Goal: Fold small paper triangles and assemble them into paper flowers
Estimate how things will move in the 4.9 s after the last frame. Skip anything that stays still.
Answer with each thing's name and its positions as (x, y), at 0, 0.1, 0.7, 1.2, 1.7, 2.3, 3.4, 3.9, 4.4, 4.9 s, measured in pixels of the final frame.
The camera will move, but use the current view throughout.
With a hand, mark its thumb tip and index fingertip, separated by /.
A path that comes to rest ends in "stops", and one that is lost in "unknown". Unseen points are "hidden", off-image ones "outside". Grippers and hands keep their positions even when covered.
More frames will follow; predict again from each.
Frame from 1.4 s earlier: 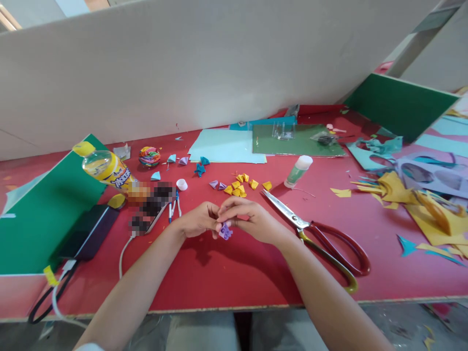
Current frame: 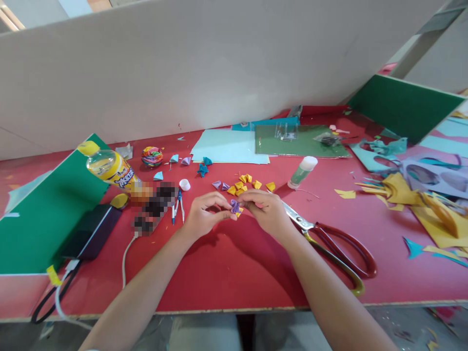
purple paper flower: (235, 206) (236, 206) (236, 203) (236, 206) (236, 208) (235, 209) (235, 205) (242, 200) (244, 199) (230, 194)
left hand: (237, 216)/(232, 210) (236, 215)/(232, 211) (228, 204)/(234, 201) (238, 211)/(234, 210) (242, 215)/(229, 213) (235, 212)/(233, 212) (234, 203)/(235, 209) unknown
right hand: (245, 201)/(237, 205) (246, 201)/(237, 205) (247, 200)/(238, 201) (246, 203)/(236, 207) (244, 205)/(233, 209) (237, 203)/(228, 203) (235, 200)/(234, 202) (242, 192)/(241, 195) (246, 191)/(243, 194) (233, 186)/(229, 190)

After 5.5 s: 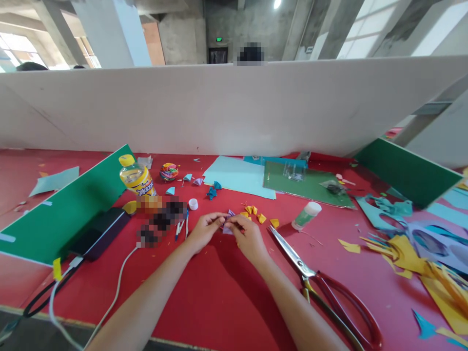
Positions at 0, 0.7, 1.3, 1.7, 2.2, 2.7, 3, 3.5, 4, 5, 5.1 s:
purple paper flower: (228, 228) (231, 229) (228, 229) (226, 228) (228, 230) (227, 227) (227, 227) (230, 233) (234, 244) (232, 240) (232, 238)
left hand: (226, 219)/(229, 217) (223, 217)/(220, 216) (227, 222)/(226, 220) (226, 220)/(226, 221) (227, 221)/(228, 225) (227, 221)/(229, 226) (226, 221)/(229, 225) (230, 231)/(229, 230) (232, 242)/(231, 243) (230, 239)/(227, 237) (230, 235)/(228, 235)
right hand: (228, 222)/(225, 225) (233, 218)/(232, 222) (229, 219)/(227, 220) (228, 220)/(226, 219) (230, 220)/(226, 221) (229, 221)/(227, 223) (231, 222)/(227, 224) (231, 226)/(226, 227) (233, 231)/(223, 228) (233, 232)/(234, 240) (233, 231)/(234, 238)

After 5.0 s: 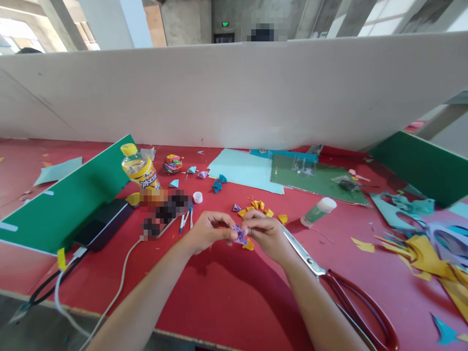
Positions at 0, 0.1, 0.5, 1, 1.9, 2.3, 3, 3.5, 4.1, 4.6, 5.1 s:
purple paper flower: (240, 236) (240, 233) (237, 223) (239, 230) (242, 231) (238, 224) (240, 225) (262, 206) (248, 217) (245, 224) (240, 221)
folded purple paper petal: (236, 208) (236, 208) (236, 208) (236, 208) (236, 208) (236, 208) (236, 208) (241, 207) (240, 207) (244, 218) hidden
left hand: (238, 235)/(234, 232) (237, 230)/(235, 230) (231, 219)/(234, 212) (239, 228)/(233, 222) (240, 232)/(237, 233) (235, 218)/(238, 227) (237, 222)/(236, 229) (241, 208)/(243, 205) (238, 211)/(232, 206) (246, 220)/(245, 222) (241, 214)/(241, 211)
right hand: (241, 227)/(242, 235) (241, 226)/(242, 233) (245, 219)/(241, 222) (242, 223)/(238, 228) (244, 222)/(235, 221) (238, 219)/(235, 219) (240, 216)/(236, 217) (267, 200)/(261, 200) (250, 211)/(245, 213) (249, 214)/(242, 213) (243, 212)/(239, 212)

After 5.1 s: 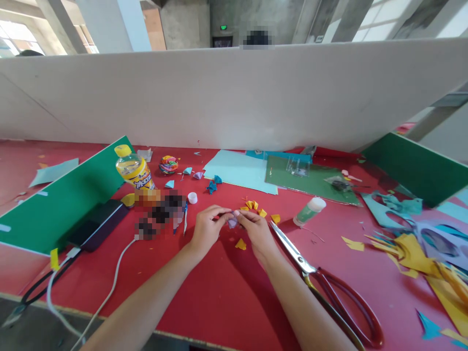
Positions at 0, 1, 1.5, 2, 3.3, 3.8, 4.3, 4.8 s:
left hand: (232, 214)/(233, 211) (229, 215)/(233, 219) (231, 218)/(234, 223) (233, 224)/(230, 224) (234, 230)/(228, 224) (229, 219)/(231, 224) (233, 220)/(234, 219) (239, 228)/(231, 226)
right hand: (235, 212)/(231, 212) (237, 214)/(235, 216) (239, 216)/(234, 219) (235, 219)/(232, 225) (242, 219)/(235, 224) (243, 219)/(237, 224) (245, 218)/(235, 222) (239, 219)/(230, 223)

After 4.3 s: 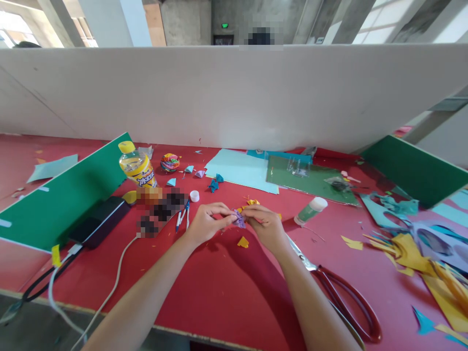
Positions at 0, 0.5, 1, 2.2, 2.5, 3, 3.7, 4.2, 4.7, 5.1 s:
purple paper flower: (239, 220) (238, 220) (238, 223) (233, 211) (232, 212) (232, 209) (232, 208) (233, 209) (234, 213) (238, 212)
left hand: (237, 218)/(238, 217) (243, 226)/(235, 224) (233, 213)/(233, 223) (229, 208)/(230, 207) (228, 210)/(230, 206) (226, 206)/(227, 203) (226, 206)/(227, 203) (229, 207)/(229, 205) (230, 209)/(231, 211) (232, 207)/(230, 209)
right hand: (248, 216)/(239, 220) (243, 217)/(234, 220) (245, 218)/(239, 224) (242, 214)/(237, 210) (245, 214)/(239, 209) (244, 217)/(240, 210) (244, 216)/(239, 207) (242, 216)/(237, 211) (244, 216)/(236, 205) (244, 214)/(237, 205)

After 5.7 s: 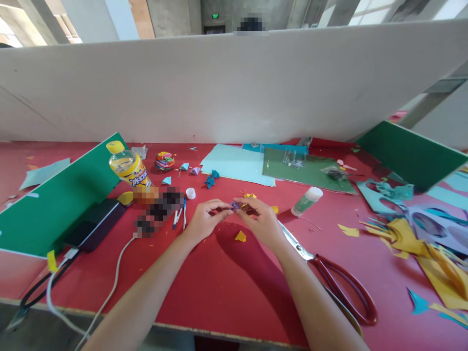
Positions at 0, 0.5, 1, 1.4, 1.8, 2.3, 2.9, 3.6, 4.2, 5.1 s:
purple paper flower: (235, 207) (235, 207) (233, 209) (232, 207) (230, 202) (227, 203) (234, 209) (231, 208) (233, 214) (237, 218)
left hand: (232, 211)/(234, 209) (229, 211)/(233, 209) (233, 213)/(229, 215) (235, 218)/(229, 212) (228, 204)/(226, 204) (225, 201)/(223, 202) (232, 210)/(234, 207) (229, 205)/(226, 200) (229, 209)/(231, 201) (236, 214)/(233, 209)
right hand: (238, 209)/(233, 200) (238, 210)/(232, 201) (238, 211)/(232, 201) (237, 208)/(232, 200) (244, 204)/(235, 199) (237, 213)/(229, 211) (236, 208)/(237, 213) (236, 217)/(231, 218) (235, 208)/(238, 214) (235, 209)/(236, 213)

